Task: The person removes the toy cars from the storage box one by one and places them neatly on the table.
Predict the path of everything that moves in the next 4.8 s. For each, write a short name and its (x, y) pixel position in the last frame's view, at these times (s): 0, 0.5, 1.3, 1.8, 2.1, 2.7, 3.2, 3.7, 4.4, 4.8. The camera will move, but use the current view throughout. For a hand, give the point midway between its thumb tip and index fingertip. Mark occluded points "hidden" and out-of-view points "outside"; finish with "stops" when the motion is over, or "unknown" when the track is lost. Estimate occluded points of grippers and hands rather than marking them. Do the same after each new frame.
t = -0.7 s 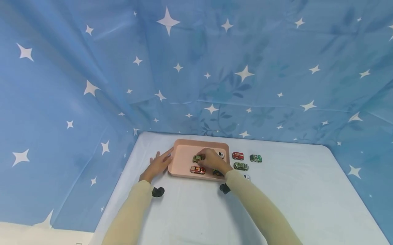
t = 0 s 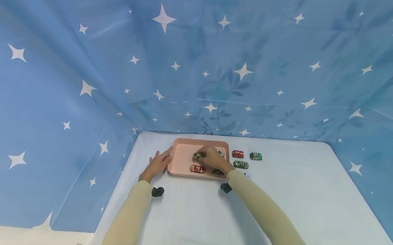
olive camouflage toy car: (198, 157) (211, 150) (249, 154) (261, 161) (261, 164) (259, 166) stops
right hand: (200, 157) (212, 151) (251, 155) (264, 163) (265, 166) (262, 167) (262, 167) (262, 163) (253, 155) (242, 150)

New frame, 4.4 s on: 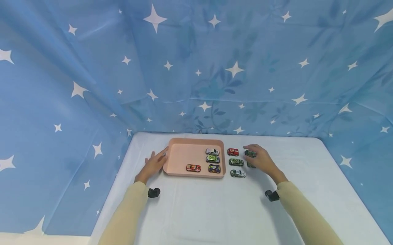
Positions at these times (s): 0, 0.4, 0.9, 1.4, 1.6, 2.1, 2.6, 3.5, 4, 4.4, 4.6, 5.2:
orange-red toy car: (193, 168) (193, 168) (193, 168) (193, 168) (193, 168) (193, 168) (192, 167) (202, 158) (223, 153) (239, 158) (245, 161) (257, 170)
right hand: (247, 152) (236, 148) (223, 143) (206, 145) (202, 149) (194, 161) (193, 169) (203, 160) (224, 155) (240, 160) (246, 163) (259, 171)

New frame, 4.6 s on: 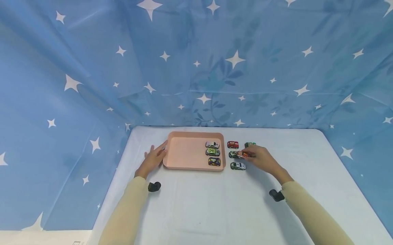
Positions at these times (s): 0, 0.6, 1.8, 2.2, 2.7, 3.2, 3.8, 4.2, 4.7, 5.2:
orange-red toy car: (245, 154) (258, 164) (258, 167) stops
right hand: (246, 156) (259, 164) (260, 165) (260, 159) (256, 150) (242, 141) (226, 134) (217, 133) (213, 136) (211, 145)

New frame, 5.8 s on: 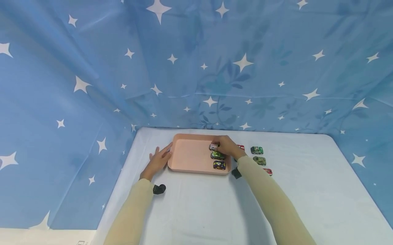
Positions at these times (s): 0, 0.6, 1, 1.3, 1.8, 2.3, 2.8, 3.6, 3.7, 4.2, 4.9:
white toy car: (216, 146) (225, 138) (241, 138) (256, 139) (272, 147) (275, 152) stops
right hand: (216, 147) (226, 139) (241, 139) (257, 140) (273, 149) (278, 154) (279, 154) (273, 139) (270, 137) (252, 129) (223, 140)

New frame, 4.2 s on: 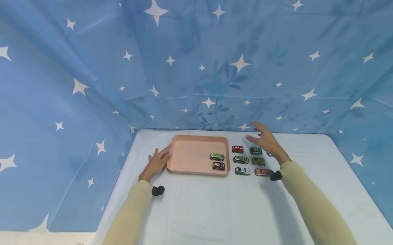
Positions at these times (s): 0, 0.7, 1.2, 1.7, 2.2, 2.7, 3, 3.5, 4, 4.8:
lime green toy car: (217, 157) (217, 157) (216, 157) (215, 156) (214, 153) (222, 147) (232, 146) (254, 150) (272, 154) (279, 163)
right hand: (251, 130) (222, 140) (216, 152) (215, 158) (214, 155) (222, 149) (232, 149) (254, 151) (272, 157) (280, 165)

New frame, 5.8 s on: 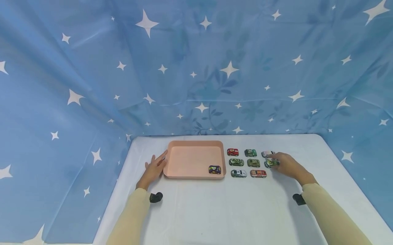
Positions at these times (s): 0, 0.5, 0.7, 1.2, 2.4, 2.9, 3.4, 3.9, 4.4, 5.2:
black patterned toy car: (214, 169) (214, 169) (214, 169) (214, 169) (214, 170) (214, 168) (212, 165) (226, 160) (251, 164) (276, 174)
right hand: (273, 163) (269, 153) (264, 150) (248, 144) (215, 163) (214, 171) (212, 167) (228, 161) (252, 165) (278, 176)

